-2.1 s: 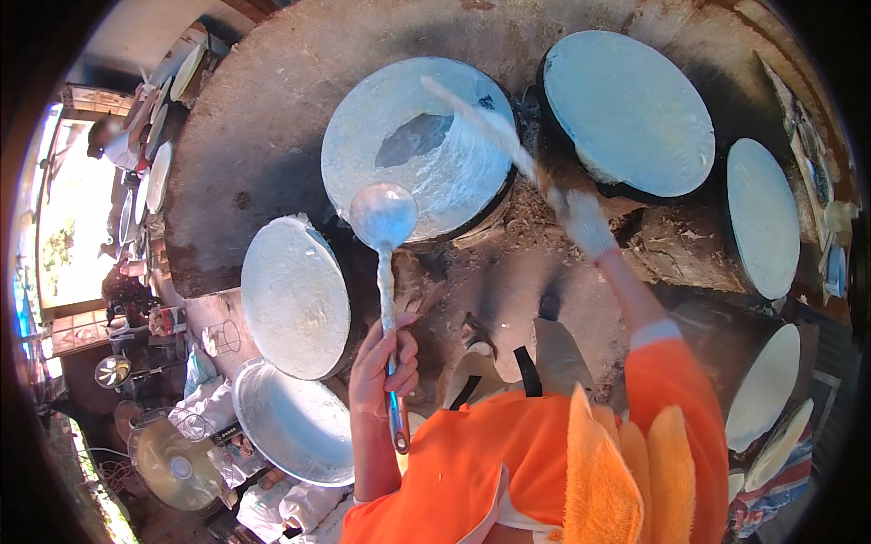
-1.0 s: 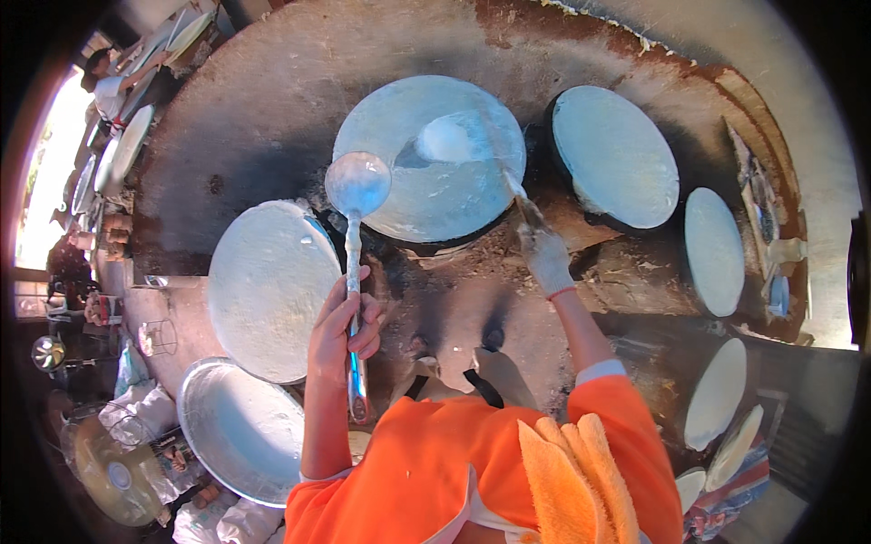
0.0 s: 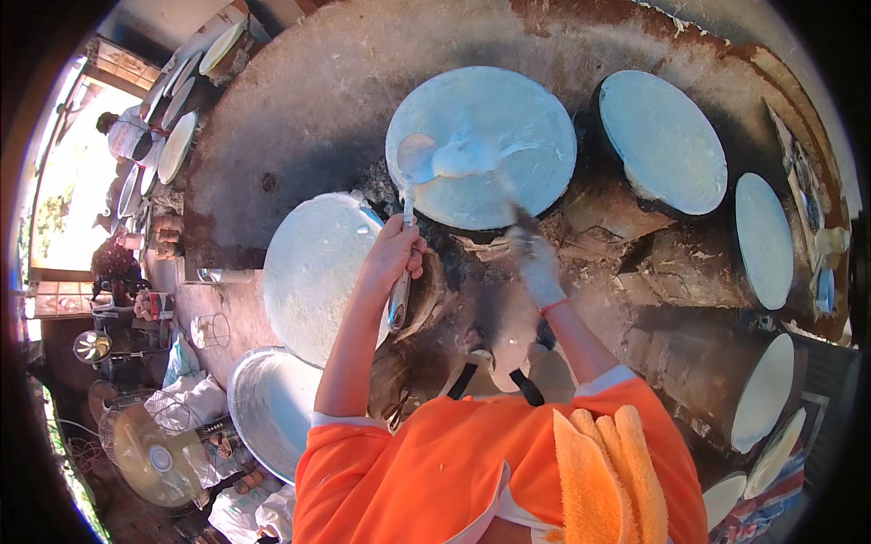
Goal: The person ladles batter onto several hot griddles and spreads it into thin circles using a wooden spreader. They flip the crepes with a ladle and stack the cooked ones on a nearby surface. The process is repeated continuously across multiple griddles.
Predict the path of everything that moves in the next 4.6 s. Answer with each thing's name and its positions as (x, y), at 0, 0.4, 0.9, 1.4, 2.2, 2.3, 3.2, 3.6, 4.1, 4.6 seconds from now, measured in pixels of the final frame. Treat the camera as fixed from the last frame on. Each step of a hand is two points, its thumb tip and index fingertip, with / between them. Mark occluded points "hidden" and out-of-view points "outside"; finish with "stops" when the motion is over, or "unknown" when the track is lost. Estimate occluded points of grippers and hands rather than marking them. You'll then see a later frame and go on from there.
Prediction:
metal ladle: (408, 218) (381, 219) (444, 231) (548, 285) (322, 401) (317, 398) (700, 384) (688, 387) (739, 358) (780, 415)
long wooden-handled batter spreader: (509, 193) (499, 181) (556, 243) (678, 243) (433, 274) (429, 278) (661, 410) (672, 403) (728, 363) (768, 422)
browned round crepe: (723, 499) (723, 499) (723, 499) (723, 499) (723, 499) (723, 499) (723, 499) (723, 499) (723, 499) (691, 516)
pale round crepe: (762, 392) (762, 392) (762, 392) (762, 392) (762, 392) (762, 392) (762, 392) (745, 389) (758, 411) (754, 407)
left hand: (416, 223)/(417, 226) (365, 236)/(388, 227) (427, 254)/(454, 248) (536, 318)/(553, 307) (335, 426)/(340, 411) (327, 426)/(333, 411) (648, 421)/(669, 407) (673, 402)/(676, 399) (727, 366)/(725, 367) (767, 424)/(766, 422)
right hand: (522, 239)/(515, 237) (512, 243)/(509, 237) (574, 281)/(575, 292) (679, 285)/(676, 284) (467, 310)/(479, 304) (468, 325)/(477, 319) (680, 452)/(681, 444) (709, 408)/(697, 397) (724, 421)/(739, 426) (713, 520)/(713, 533)

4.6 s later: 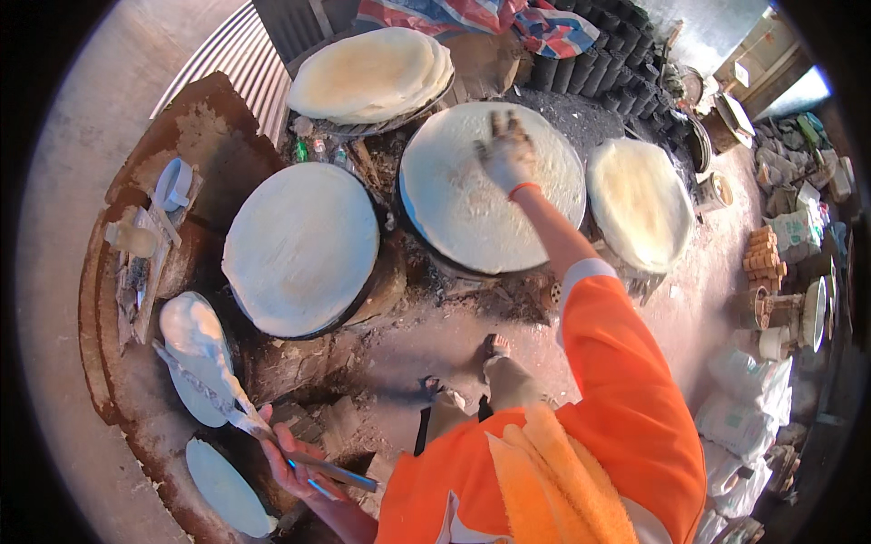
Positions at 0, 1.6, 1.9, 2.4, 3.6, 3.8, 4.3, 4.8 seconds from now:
metal ladle: (238, 394) (384, 215) (326, 272) (279, 431) outside outside outside outside
long wooden-handled batter spreader: (259, 428) (380, 254) (321, 331) (293, 447) outside outside outside outside
browned round crepe: (491, 186) (638, 201) stops
left hand: (260, 444)/(262, 407) (368, 257)/(395, 230) (321, 333)/(337, 305) (289, 446)/(292, 428) outside outside outside outside
right hand: (476, 144)/(496, 113) (706, 179)/(705, 174) (605, 223)/(606, 215) (391, 337)/(382, 305) outside outside outside outside

